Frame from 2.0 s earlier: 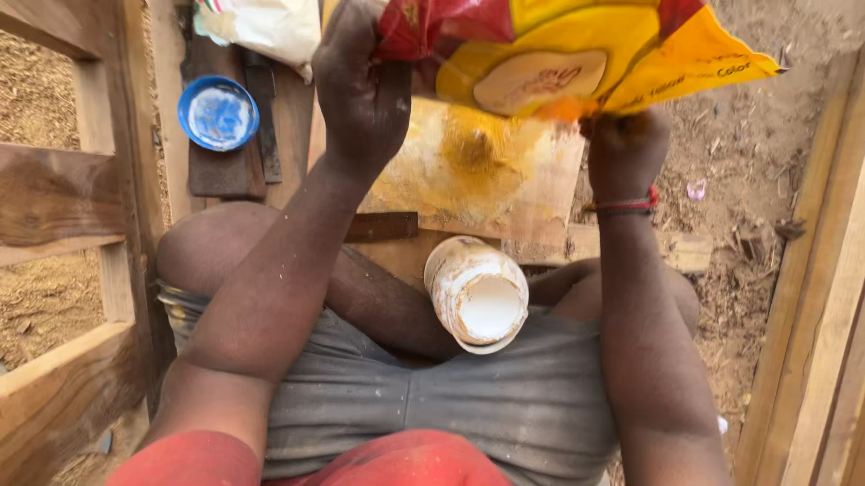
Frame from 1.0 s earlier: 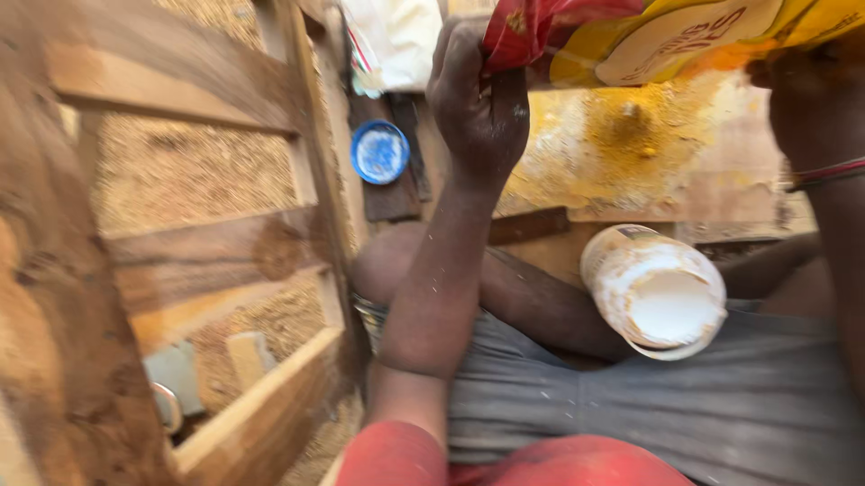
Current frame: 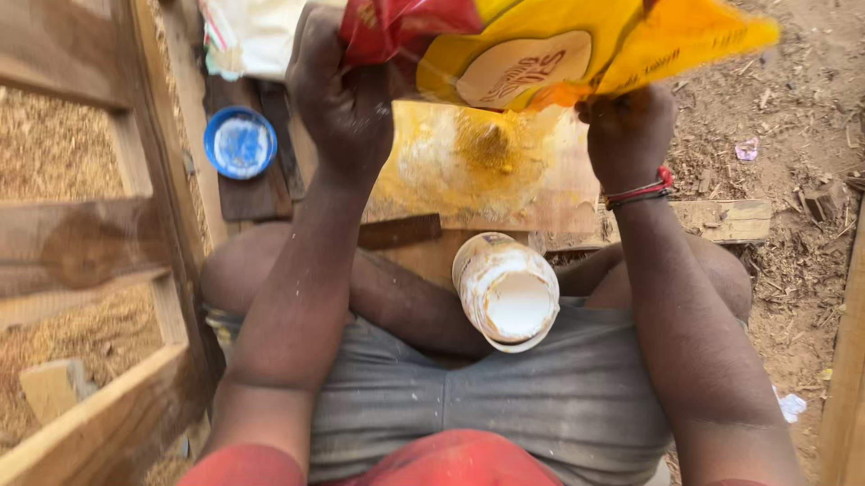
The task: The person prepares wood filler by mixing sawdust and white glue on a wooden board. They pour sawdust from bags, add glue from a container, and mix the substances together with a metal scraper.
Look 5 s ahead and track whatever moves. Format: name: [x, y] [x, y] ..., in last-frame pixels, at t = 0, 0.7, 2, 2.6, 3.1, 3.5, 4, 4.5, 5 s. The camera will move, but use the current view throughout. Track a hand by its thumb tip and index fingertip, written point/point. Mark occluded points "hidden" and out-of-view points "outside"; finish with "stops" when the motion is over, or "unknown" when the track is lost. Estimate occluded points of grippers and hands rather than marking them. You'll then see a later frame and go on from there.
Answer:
yellow and red oxide powder bag: [541, 54] [471, 63] [382, 58] outside [381, 4] [390, 11] [395, 8] [405, 12] [415, 15]
left hand: [368, 53]/[365, 53] [294, 42]/[287, 34] [338, 81]/[371, 50] [336, 72]/[373, 41] [351, 78]/[387, 49] [356, 79]/[390, 52] [356, 79]/[392, 52] [359, 80]/[394, 53] [364, 83]/[400, 59]
right hand: [589, 102]/[578, 106] [673, 103]/[671, 110] [511, 180]/[519, 174] [523, 145]/[528, 138] [524, 145]/[516, 139] [520, 145]/[514, 143] [518, 145]/[513, 145] [521, 141]/[518, 147] [517, 138]/[523, 151]

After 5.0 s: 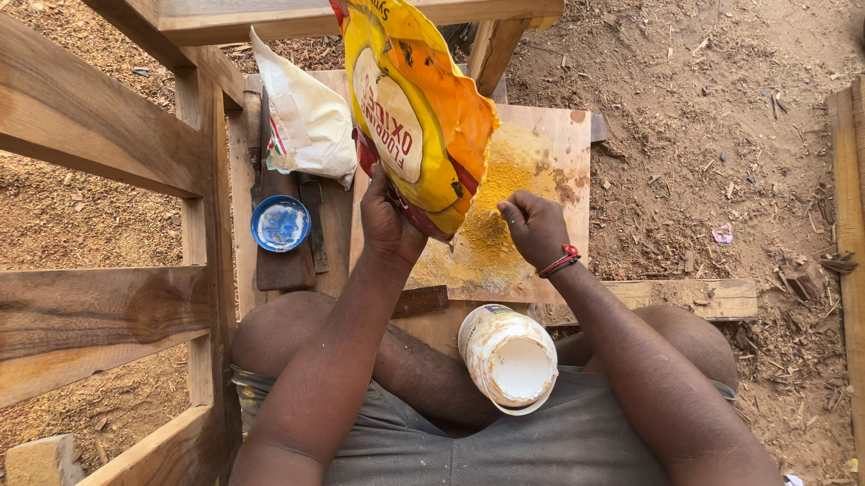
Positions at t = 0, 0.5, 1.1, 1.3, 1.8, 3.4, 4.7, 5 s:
yellow and red oxide powder bag: [416, 115] [425, 126] [423, 135] [414, 133] [432, 124] [497, 130] [344, 42] [293, 73]
left hand: [377, 161]/[405, 145] [378, 165]/[406, 147] [374, 167]/[401, 148] [370, 165]/[381, 141] [376, 165]/[400, 150] [401, 163]/[424, 155] [312, 130]/[297, 108] [280, 126]/[262, 97]
right hand: [501, 204]/[508, 215] [499, 210]/[500, 212] [491, 203]/[516, 214] [493, 207]/[502, 205] [498, 207]/[498, 203] [547, 200]/[553, 190] [368, 108]/[363, 126] [354, 135]/[346, 137]

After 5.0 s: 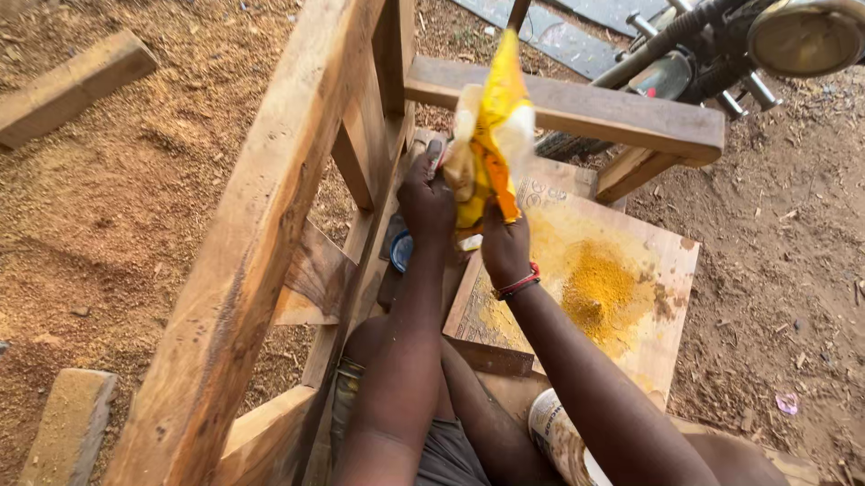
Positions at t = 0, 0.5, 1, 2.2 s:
yellow and red oxide powder bag: [495, 146] [482, 149] [426, 189] [426, 189]
flat rusty metal scraper: [489, 358] [489, 358] [489, 358] [625, 277]
left hand: [435, 174]/[432, 150] [433, 172]/[431, 153] [361, 179]/[357, 158] [590, 274]/[586, 258]
right hand: [491, 200]/[480, 200] [465, 204]/[469, 181] [472, 324]/[472, 296] [648, 287]/[650, 272]

